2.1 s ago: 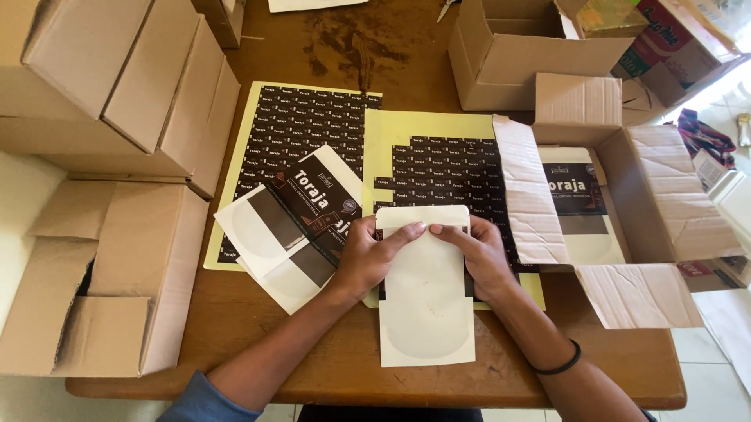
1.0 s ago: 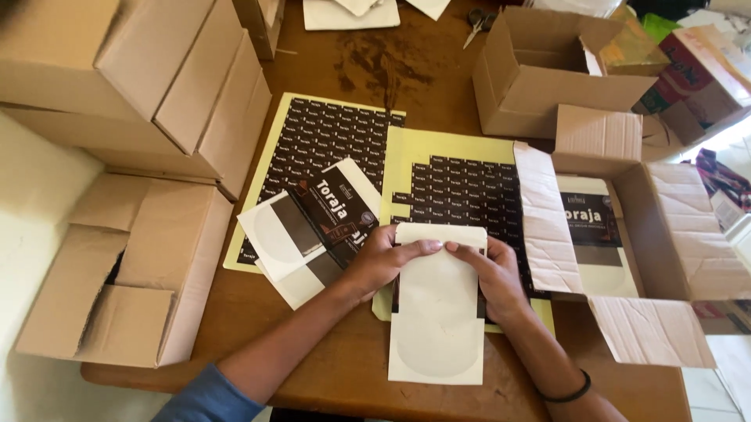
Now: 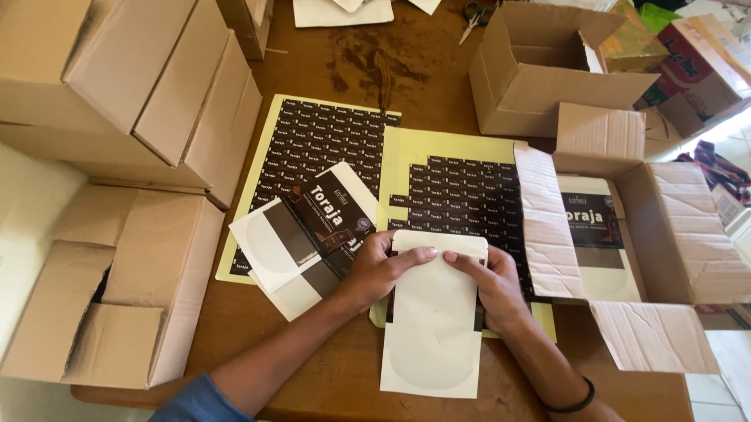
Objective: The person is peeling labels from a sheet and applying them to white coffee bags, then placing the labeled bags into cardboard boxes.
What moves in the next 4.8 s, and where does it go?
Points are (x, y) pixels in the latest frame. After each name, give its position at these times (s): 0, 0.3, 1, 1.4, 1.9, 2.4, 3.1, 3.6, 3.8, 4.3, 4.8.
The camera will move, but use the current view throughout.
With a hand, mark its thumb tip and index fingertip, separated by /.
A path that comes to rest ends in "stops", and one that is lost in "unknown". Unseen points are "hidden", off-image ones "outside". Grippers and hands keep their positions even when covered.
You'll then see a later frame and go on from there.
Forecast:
white coffee pouch: (434, 313) (432, 313) (433, 300) (431, 296) (431, 295) (428, 288) (428, 285) stops
left hand: (439, 252)/(432, 253) (442, 244)/(424, 244) (436, 242)/(430, 239) (435, 238)/(428, 237) (434, 236)/(429, 231) (430, 231)/(424, 229) (426, 225)/(418, 224) (423, 221)/(417, 221) (423, 221)/(417, 222) (403, 217)/(407, 232) (399, 215)/(404, 234)
right hand: (438, 251)/(447, 256) (432, 248)/(442, 251) (437, 237)/(442, 240) (435, 239)/(440, 242) (440, 233)/(443, 235) (450, 230)/(451, 233) (463, 230)/(461, 235) (466, 228)/(462, 232) (466, 228)/(461, 231) (471, 225)/(458, 231) (467, 218)/(453, 228)

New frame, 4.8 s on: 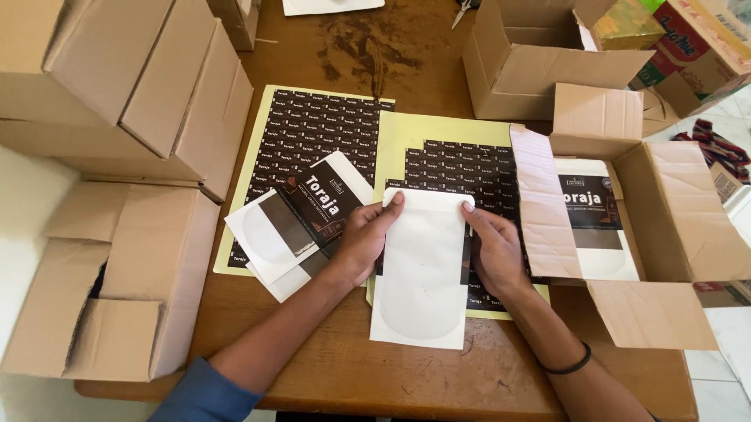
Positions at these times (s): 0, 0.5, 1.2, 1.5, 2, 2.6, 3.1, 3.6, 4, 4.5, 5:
white coffee pouch: (422, 267) (426, 268) (427, 273) stops
left hand: (394, 202)/(401, 221) (398, 189)/(412, 204) (400, 196)/(411, 214) (400, 189)/(415, 214) (397, 202)/(404, 227) (401, 205)/(405, 235) (410, 212)/(406, 238) (404, 210)/(402, 240) (413, 211)/(407, 240) (430, 215)/(417, 240) (431, 225)/(421, 224)
right hand: (462, 202)/(449, 212) (460, 204)/(453, 215) (465, 200)/(449, 220) (463, 202)/(450, 221) (462, 203)/(449, 222) (453, 205)/(448, 219) (452, 207)/(448, 216) (448, 214)/(448, 220) (445, 218)/(446, 223) (438, 220)/(443, 225) (437, 218)/(439, 222)

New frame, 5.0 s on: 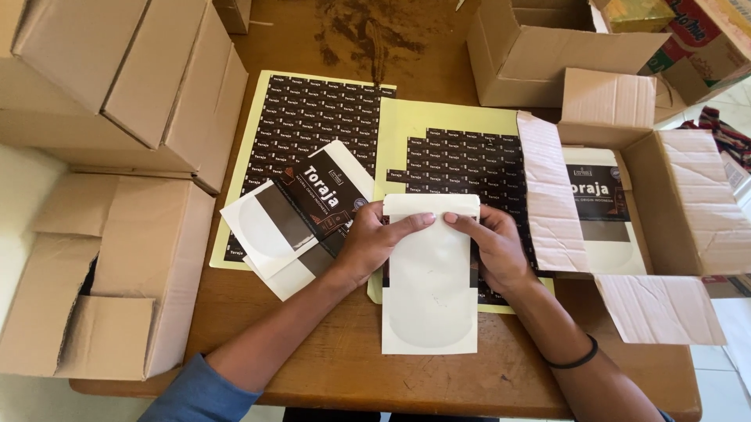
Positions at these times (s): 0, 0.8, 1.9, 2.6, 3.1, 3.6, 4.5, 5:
left hand: (434, 220)/(424, 218) (433, 211)/(426, 212) (438, 218)/(431, 214) (421, 205)/(415, 205) (402, 201)/(404, 218) (384, 191)/(394, 226) (392, 194)/(400, 227) (386, 192)/(401, 224)
right hand: (440, 213)/(442, 217) (439, 214)/(444, 217) (438, 215)/(447, 220) (450, 209)/(451, 211) (455, 209)/(451, 209) (458, 207)/(456, 214) (473, 196)/(457, 208) (469, 195)/(451, 208)

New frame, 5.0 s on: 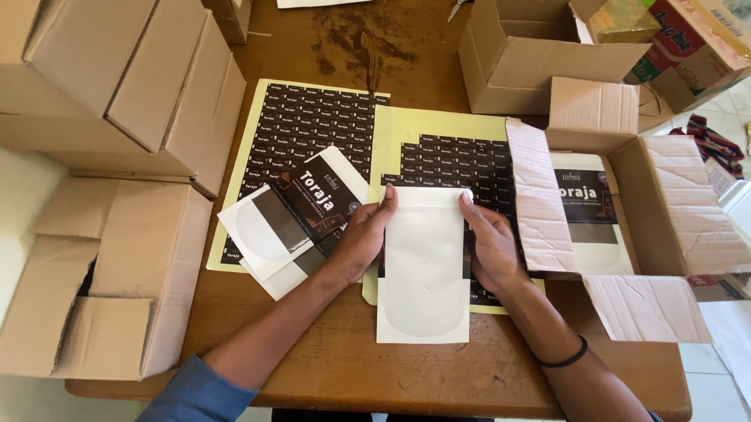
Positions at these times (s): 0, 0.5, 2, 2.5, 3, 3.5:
white coffee pouch: (425, 264) (425, 268) (424, 280) (427, 278) (425, 266) (426, 266)
left hand: (381, 195)/(395, 226) (378, 191)/(396, 228) (432, 219)/(423, 222) (424, 225)/(416, 225) (423, 209)/(418, 212) (407, 211)/(395, 229)
right hand: (461, 197)/(444, 210) (458, 201)/(443, 214) (435, 221)/(439, 226) (432, 221)/(438, 226) (444, 210)/(443, 208) (447, 212)/(448, 207)

